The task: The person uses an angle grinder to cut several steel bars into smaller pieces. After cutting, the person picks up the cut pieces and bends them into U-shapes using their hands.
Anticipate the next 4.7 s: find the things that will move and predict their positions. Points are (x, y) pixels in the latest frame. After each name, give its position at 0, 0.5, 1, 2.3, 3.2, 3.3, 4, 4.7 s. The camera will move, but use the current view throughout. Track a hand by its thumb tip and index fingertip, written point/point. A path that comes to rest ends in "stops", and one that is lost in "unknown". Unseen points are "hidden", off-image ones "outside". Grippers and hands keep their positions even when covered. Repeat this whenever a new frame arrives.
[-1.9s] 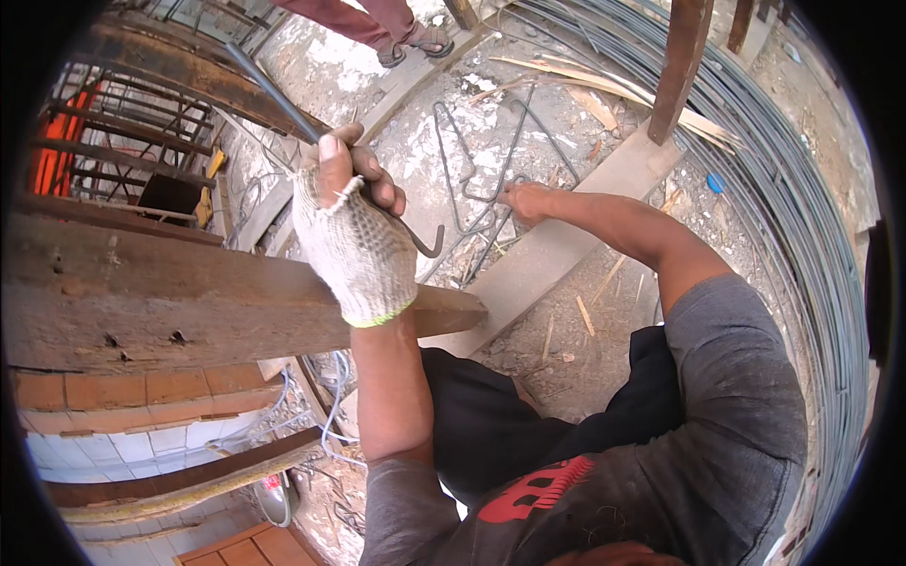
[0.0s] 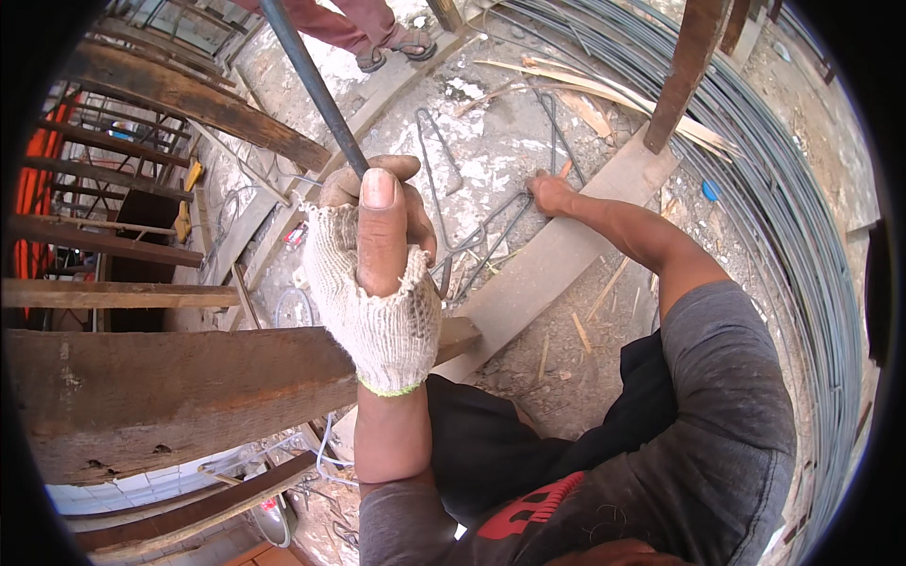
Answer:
bent steel bar with hooked ends: (351, 153) (445, 107) (617, 177) (319, 563) hidden hidden hidden hidden
bent steel bar with hooked ends: (553, 141) (528, 153) (614, 219) (340, 561) hidden hidden hidden hidden
bent steel bar with hooked ends: (481, 241) (481, 241) (481, 241) (481, 241) (481, 241) (481, 241) (454, 261) (539, 176)
left hand: (370, 174)/(401, 168) (487, 165)/(445, 142) (663, 243)/(600, 189) (324, 556)/(330, 556) (319, 541)/(300, 545) (309, 533)/(287, 536) (414, 484)/(413, 475) (559, 234)/(519, 211)
right hand: (532, 200)/(532, 187) (537, 87)/(531, 84) (606, 73)/(579, 55) (567, 264)/(533, 247) (574, 278)/(550, 265) (573, 279)/(550, 265) (499, 230)/(494, 230) (561, 139)/(531, 127)

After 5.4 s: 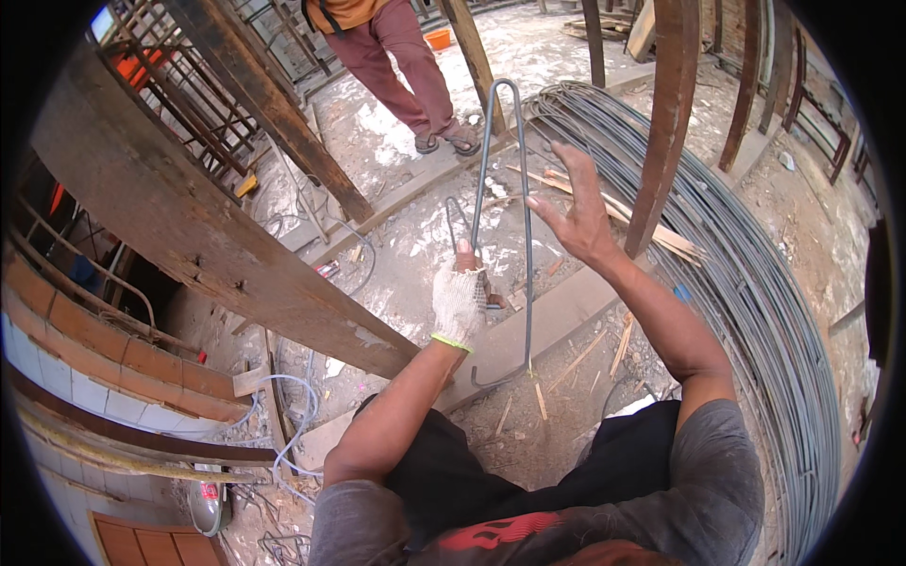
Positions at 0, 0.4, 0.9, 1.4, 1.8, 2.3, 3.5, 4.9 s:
bent steel bar with hooked ends: (503, 212) (425, 193) (426, 194) (433, 192) (434, 184) (453, 215) (511, 212) hidden
left hand: (459, 240)/(476, 275) (394, 210)/(420, 236) (420, 197)/(432, 191) (446, 192)/(438, 179) (434, 199)/(431, 191) (450, 202)/(455, 209) (516, 221)/(505, 229) (623, 339)/(630, 322)
right hand: (530, 204)/(541, 160) (541, 284)/(526, 306) (553, 234)/(534, 245) (534, 272)/(523, 283) (533, 275)/(523, 286) (540, 278)/(516, 250) (742, 91)/(744, 135) (309, 228)/(307, 233)

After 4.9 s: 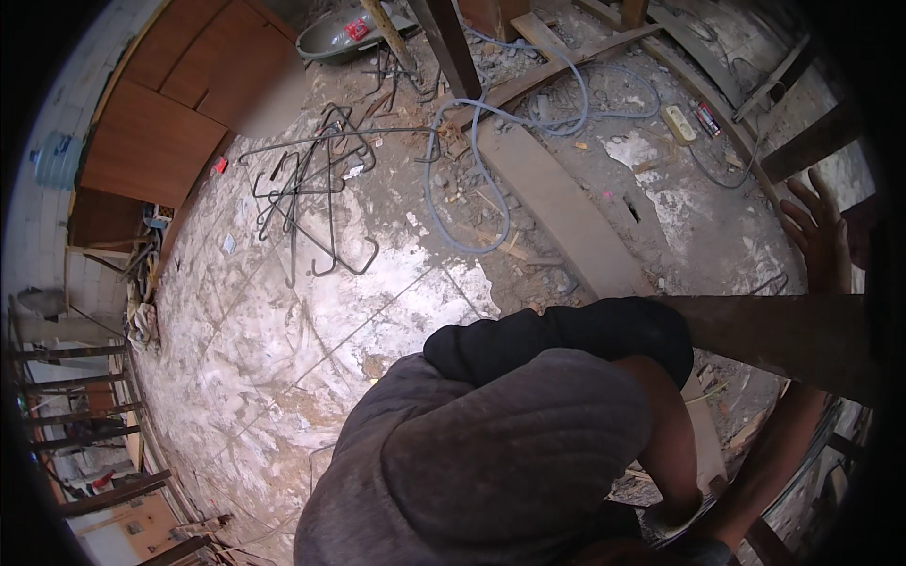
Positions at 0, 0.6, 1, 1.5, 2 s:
bent steel bar with hooked ends: hidden hidden hidden (706, 465) (829, 325)
bent steel bar with hooked ends: (754, 315) (754, 315) (761, 321) (824, 382) (839, 354)
left hand: (664, 497)/(673, 498) (621, 487)/(625, 489) (630, 490)/(632, 486) (704, 447)/(710, 435) (838, 335)/(823, 342)
right hand: (837, 220)/(812, 179) (723, 370)/(731, 364) (691, 337)/(700, 331) (825, 422)/(811, 416) (778, 481)/(770, 479)

